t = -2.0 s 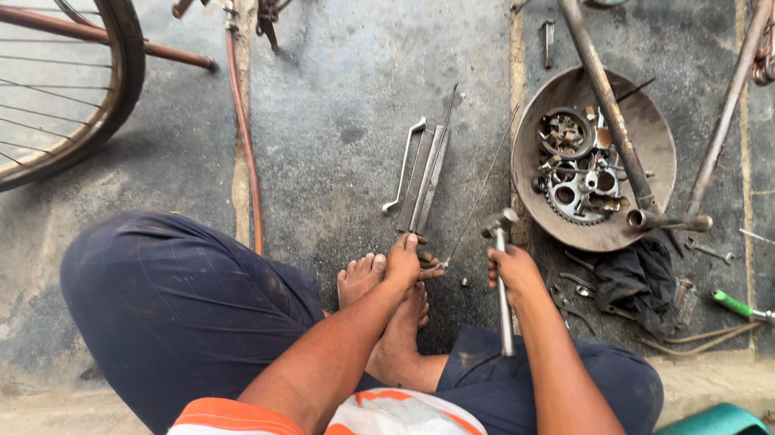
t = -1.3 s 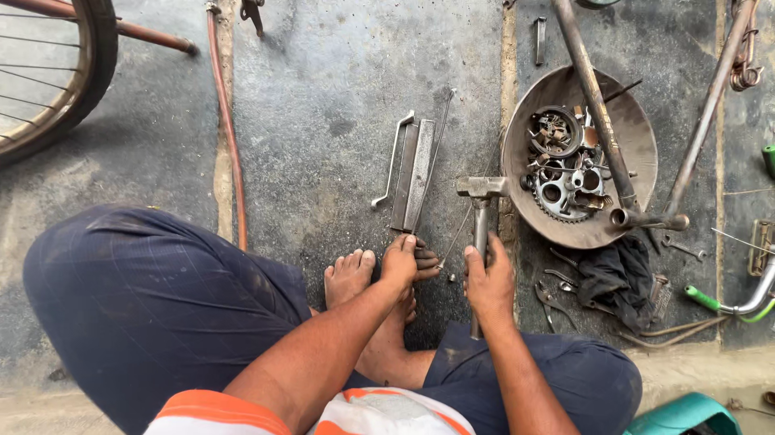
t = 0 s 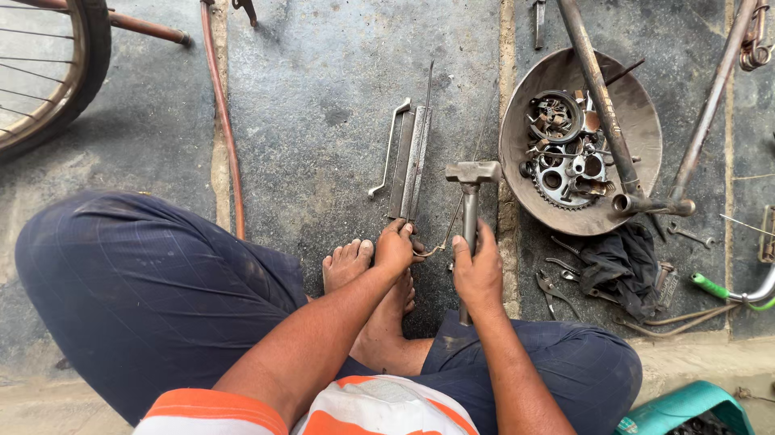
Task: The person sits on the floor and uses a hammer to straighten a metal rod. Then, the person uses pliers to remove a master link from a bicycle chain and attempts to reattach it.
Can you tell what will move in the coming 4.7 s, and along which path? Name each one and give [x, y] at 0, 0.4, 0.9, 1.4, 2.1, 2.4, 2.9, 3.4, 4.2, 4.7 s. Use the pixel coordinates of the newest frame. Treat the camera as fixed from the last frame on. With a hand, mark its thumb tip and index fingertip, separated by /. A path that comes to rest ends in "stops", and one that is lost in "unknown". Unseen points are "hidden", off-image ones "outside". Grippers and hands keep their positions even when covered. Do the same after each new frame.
steel hammer: [470, 217] [473, 182] [459, 190] [442, 203] [448, 225] [530, 214] [453, 210] [469, 198] [431, 197] [452, 192]
U-shaped metal rod with looped ends: [420, 157] [425, 161] [424, 158] [427, 153] [428, 162] [448, 167] [435, 164] [457, 163] [396, 164] [396, 161]
left hand: [412, 224]/[416, 230] [414, 230]/[419, 234] [412, 231]/[410, 225] [414, 226]/[418, 231] [416, 226]/[408, 219] [421, 229]/[425, 235] [406, 243]/[412, 252] [406, 224]/[402, 223] [410, 253]/[365, 223] [405, 249]/[353, 220]
right hand: [458, 238]/[471, 222] [459, 216]/[477, 195] [453, 218]/[470, 196] [442, 236]/[460, 215] [447, 244]/[461, 231] [505, 230]/[514, 228] [435, 216]/[453, 213] [447, 200]/[453, 202] [414, 208]/[419, 207] [437, 205]/[443, 206]

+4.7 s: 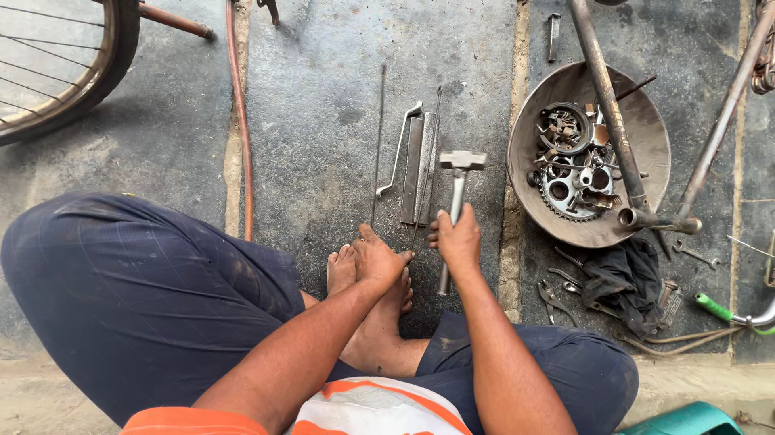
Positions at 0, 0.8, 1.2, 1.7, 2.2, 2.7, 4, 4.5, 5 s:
steel hammer: [457, 202] [449, 205] [477, 179] [475, 164] [502, 133] [469, 161] [496, 224] [496, 224] [495, 212]
U-shaped metal rod with looped ends: [403, 169] [403, 167] [405, 167] [413, 168] [414, 168] [411, 164] [403, 185] [408, 164] [407, 157]
left hand: [409, 256]/[359, 226] [405, 253]/[355, 218] [401, 254]/[358, 219] [401, 252]/[359, 219] [402, 255]/[359, 220] [404, 253]/[363, 228] [429, 228]/[387, 209] [427, 234]/[384, 211] [430, 231]/[381, 207]
right hand: [442, 213]/[448, 214] [434, 213]/[440, 211] [463, 191]/[473, 191] [460, 187]/[473, 182] [481, 163]/[495, 157] [461, 192]/[471, 187] [428, 206]/[426, 196] [439, 214]/[447, 202] [486, 222]/[503, 217]

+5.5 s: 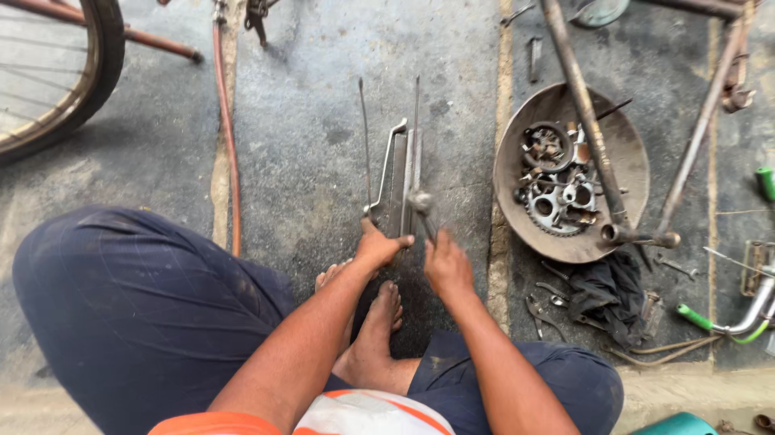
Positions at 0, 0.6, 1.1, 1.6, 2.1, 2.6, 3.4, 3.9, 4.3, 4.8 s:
steel hammer: [426, 224] [436, 220] [468, 233] [475, 244] [484, 257] [484, 257] [478, 259] [497, 260] [471, 226] [458, 233]
U-shaped metal rod with looped ends: [390, 169] hidden hidden hidden [479, 207] [470, 195] [446, 231] [445, 212] [446, 209] [446, 226]
steel rail anvil block: [406, 179] [406, 179] [406, 179] [406, 179] [431, 193] [440, 217] stops
left hand: [412, 239]/[365, 221] [417, 254]/[376, 244] unknown
right hand: [432, 234]/[444, 230] [428, 251]/[430, 244] [441, 225]/[448, 224] [467, 219]/[468, 212] [461, 246]/[455, 243] [448, 226]/[445, 218] [476, 273]/[488, 268] [479, 259]/[485, 263] [452, 231]/[464, 226] [446, 231]/[457, 230]

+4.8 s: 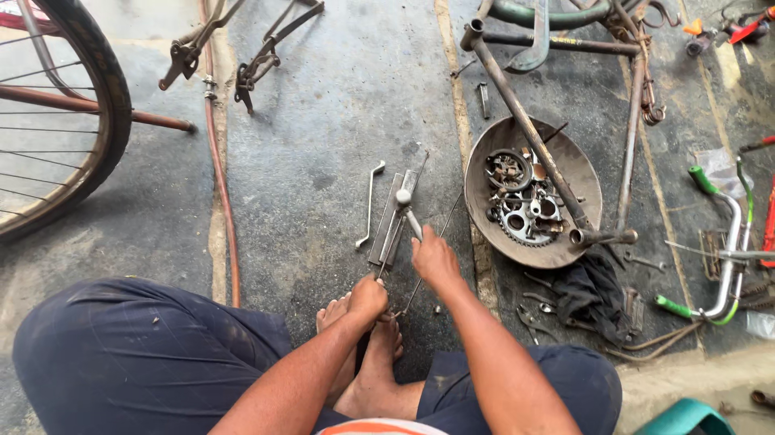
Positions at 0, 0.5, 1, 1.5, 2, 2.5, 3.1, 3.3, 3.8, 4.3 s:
steel hammer: [413, 222] [482, 257] [474, 288] [474, 288] [474, 288] [456, 247] [436, 209] [451, 183] [423, 223] [412, 247]
U-shaped metal rod with looped ends: [414, 236] [409, 190] [396, 231] [391, 213] [391, 217] [390, 220] [387, 214] stops
left hand: [381, 275]/[379, 279] [385, 246]/[382, 246] [380, 295]/[367, 277] [379, 294]/[349, 268] [375, 293]/[335, 263] stops
right hand: [413, 237]/[423, 236] [463, 251]/[467, 262] [412, 238]/[407, 231] [393, 243]/[406, 230] [416, 241]/[437, 231] [449, 246]/[461, 248] [432, 216]/[438, 218] [439, 205]/[446, 203] [421, 232]/[434, 224] [414, 253]/[426, 247]

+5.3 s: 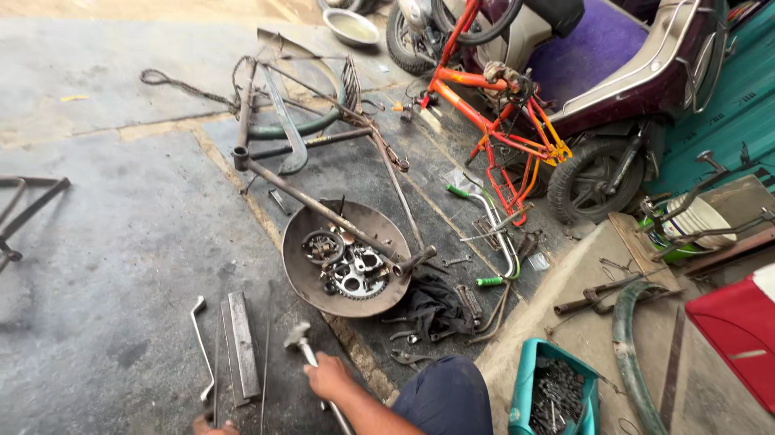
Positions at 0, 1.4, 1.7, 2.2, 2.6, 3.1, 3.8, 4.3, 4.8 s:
U-shaped metal rod with looped ends: [242, 381] [254, 287] [270, 295] [261, 289] [272, 287] [296, 299] [333, 328] [551, 386] hidden
left hand: [235, 402]/[212, 401] [281, 371]/[264, 339] [278, 393]/[284, 351] [266, 384]/[277, 345] [277, 390]/[262, 358] [293, 429]/[266, 374] outside/[289, 388] outside/[323, 415] [287, 415]/[276, 391]
right hand: [302, 368]/[313, 356] [270, 308]/[257, 304] [296, 300]/[286, 298] [290, 302]/[280, 294] [287, 293]/[283, 287] [277, 318]/[277, 311] [319, 408]/[317, 380] [536, 391]/[528, 378] [597, 339]/[599, 335]

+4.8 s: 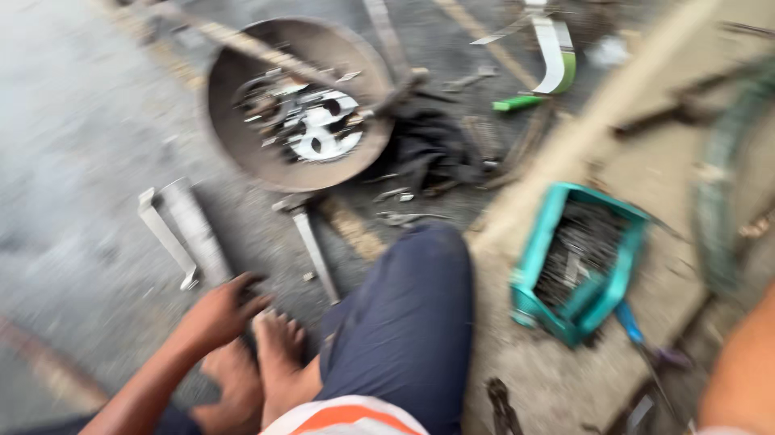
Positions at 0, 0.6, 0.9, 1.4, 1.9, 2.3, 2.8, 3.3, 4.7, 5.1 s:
steel rail anvil block: [200, 232] [200, 232] [200, 232] [141, 180] [158, 214] stops
black rag: [434, 147] [411, 110] [482, 118] [578, 120] stops
rusty bicycle frame: [260, 51] [260, 51] [260, 51] [260, 51] [229, 58] [179, 88] stops
thin grey metal tool: hidden hidden hidden hidden hidden hidden hidden hidden [590, 356] [510, 331]
left hand: [268, 300]/[261, 278] [204, 215]/[183, 207] [156, 218]/[122, 212] [190, 201]/[172, 188] [254, 220]/[252, 213] [278, 247]/[274, 230] [263, 253]/[262, 243] [271, 273]/[273, 259] [277, 278]/[278, 259] [381, 354]/[389, 296]
right hand: [684, 177]/[693, 168] [392, 140]/[411, 110] [463, 122]/[491, 115] [330, 126]/[352, 119] [358, 116]/[352, 97] [285, 168]/[284, 138] [406, 164]/[406, 146] [432, 219]/[434, 205] [573, 389]/[610, 386] [478, 400]/[487, 386]

